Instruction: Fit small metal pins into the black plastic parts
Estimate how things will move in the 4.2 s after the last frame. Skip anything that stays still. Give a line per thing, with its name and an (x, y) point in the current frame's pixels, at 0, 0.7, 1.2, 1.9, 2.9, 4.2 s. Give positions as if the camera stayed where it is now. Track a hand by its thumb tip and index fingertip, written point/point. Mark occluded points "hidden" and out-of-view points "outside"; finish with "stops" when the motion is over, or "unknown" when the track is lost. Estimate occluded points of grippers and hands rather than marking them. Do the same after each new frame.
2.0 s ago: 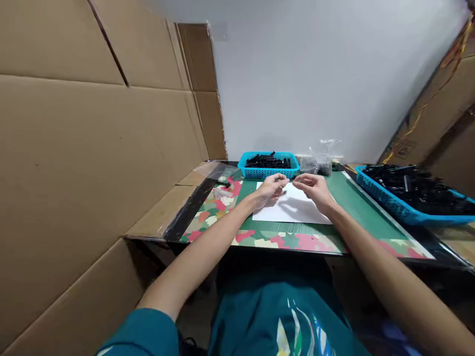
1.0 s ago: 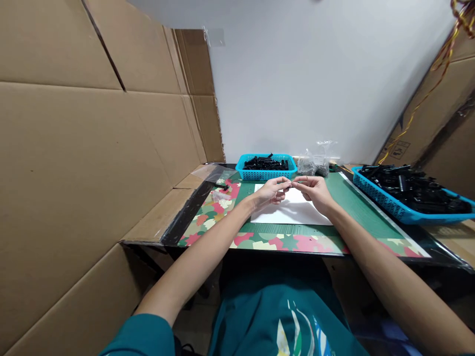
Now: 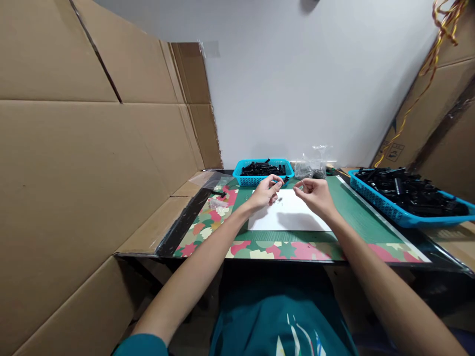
black plastic part: (281, 182) (283, 234) (287, 238) (283, 241) (281, 245) (279, 243)
left hand: (288, 181)/(282, 183) (282, 237)/(282, 238) (279, 246)/(282, 243) (278, 254)/(281, 252) (278, 257)/(278, 262) (280, 259)/(275, 262)
right hand: (293, 188)/(296, 193) (293, 226)/(292, 231) (289, 245)/(290, 253) (286, 257)/(285, 262) (288, 258)/(288, 269) (284, 254)/(277, 261)

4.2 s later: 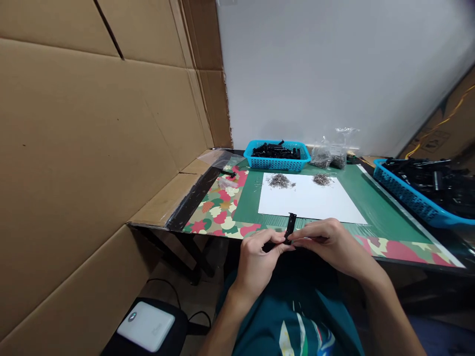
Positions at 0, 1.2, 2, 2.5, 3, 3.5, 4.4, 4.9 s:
black plastic part: (289, 227) (292, 234) (290, 230) (296, 229) (285, 215) (284, 209) stops
left hand: (290, 243)/(285, 246) (292, 236)/(294, 232) (283, 229)/(294, 230) (293, 233)/(292, 229) (280, 218)/(282, 214) (277, 213)/(282, 209) (279, 214)/(282, 206) (280, 215)/(283, 208)
right hand: (295, 240)/(287, 245) (290, 193)/(294, 228) (288, 197)/(295, 227) (316, 175)/(315, 214) (294, 189)/(296, 189) (298, 189)/(295, 189) (322, 185)/(325, 184) (311, 195)/(315, 196)

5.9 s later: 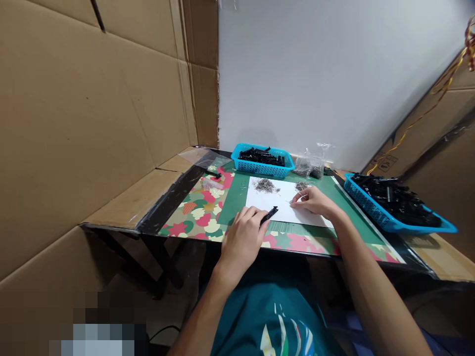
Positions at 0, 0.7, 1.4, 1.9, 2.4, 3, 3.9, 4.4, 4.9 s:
right hand: (290, 205)/(292, 206) (286, 208)/(291, 211) (275, 201)/(281, 208) (281, 203)/(274, 201) (282, 206)/(267, 198) (285, 210)/(270, 203) (288, 209)/(272, 205) (279, 197)/(276, 200) (276, 205)/(277, 208)

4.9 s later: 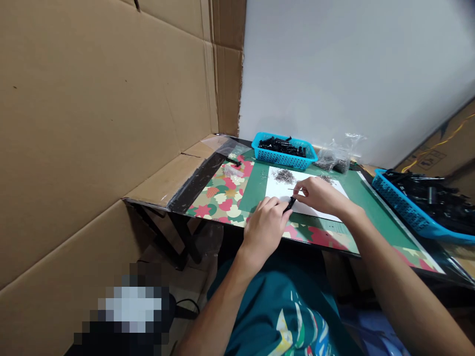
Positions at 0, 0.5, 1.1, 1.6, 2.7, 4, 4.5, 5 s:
black plastic part: (289, 204) (290, 204) (289, 204) (289, 203) (290, 203) (291, 202) (286, 194) (440, 154)
left hand: (290, 211)/(290, 209) (290, 211)/(290, 207) (291, 210)/(290, 209) (290, 211)/(289, 210) (292, 212)/(291, 210) (291, 209)/(290, 212) (291, 195)/(291, 194) (456, 160)/(441, 161)
right hand: (296, 194)/(296, 198) (296, 195)/(297, 201) (297, 197)/(302, 205) (293, 196)/(302, 204) (293, 173)/(294, 195) (293, 169)/(294, 195) (313, 159)/(296, 185) (306, 158)/(296, 176)

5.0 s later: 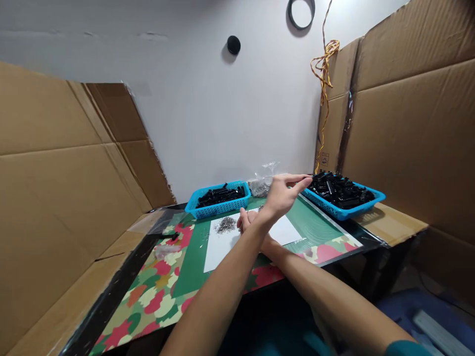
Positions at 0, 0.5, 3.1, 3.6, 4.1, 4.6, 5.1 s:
black plastic part: hidden hidden hidden hidden (210, 201) (222, 210) (222, 225)
left hand: (313, 180)/(312, 180) (354, 190)/(352, 188) unknown
right hand: (238, 209)/(238, 228) (226, 225)/(235, 240) (227, 232)/(242, 253) (245, 216)/(248, 229) (246, 232)/(244, 234) (251, 225)/(250, 226) (242, 215)/(251, 219)

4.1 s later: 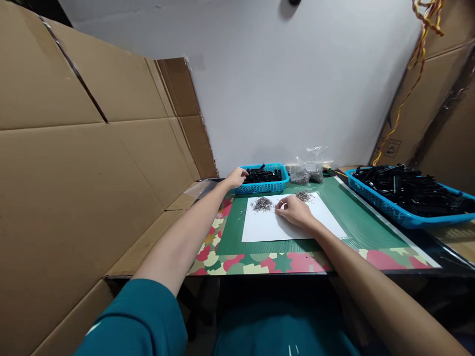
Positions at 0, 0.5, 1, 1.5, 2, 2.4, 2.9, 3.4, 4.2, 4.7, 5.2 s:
black plastic part: (246, 175) (259, 185) (258, 198) (267, 209) (260, 210) (260, 211) (259, 211) (258, 212) (259, 196) (264, 194) (269, 198)
left hand: (248, 178)/(250, 177) (263, 185)/(263, 184) (261, 192)/(262, 195) (276, 204)/(277, 198) (272, 194)/(268, 200) (277, 199)/(273, 205) (275, 200)/(274, 205) (276, 202)/(271, 207) (266, 199)/(266, 190) (267, 186)/(269, 200) (272, 193)/(267, 204)
right hand: (279, 210)/(277, 212) (285, 204)/(285, 205) (281, 192)/(288, 198) (276, 196)/(283, 202) (276, 196)/(280, 201) (274, 196)/(278, 201) (273, 197)/(278, 202) (273, 199)/(276, 204) (276, 196)/(280, 199) (276, 199)/(277, 200) (271, 206)/(270, 207)

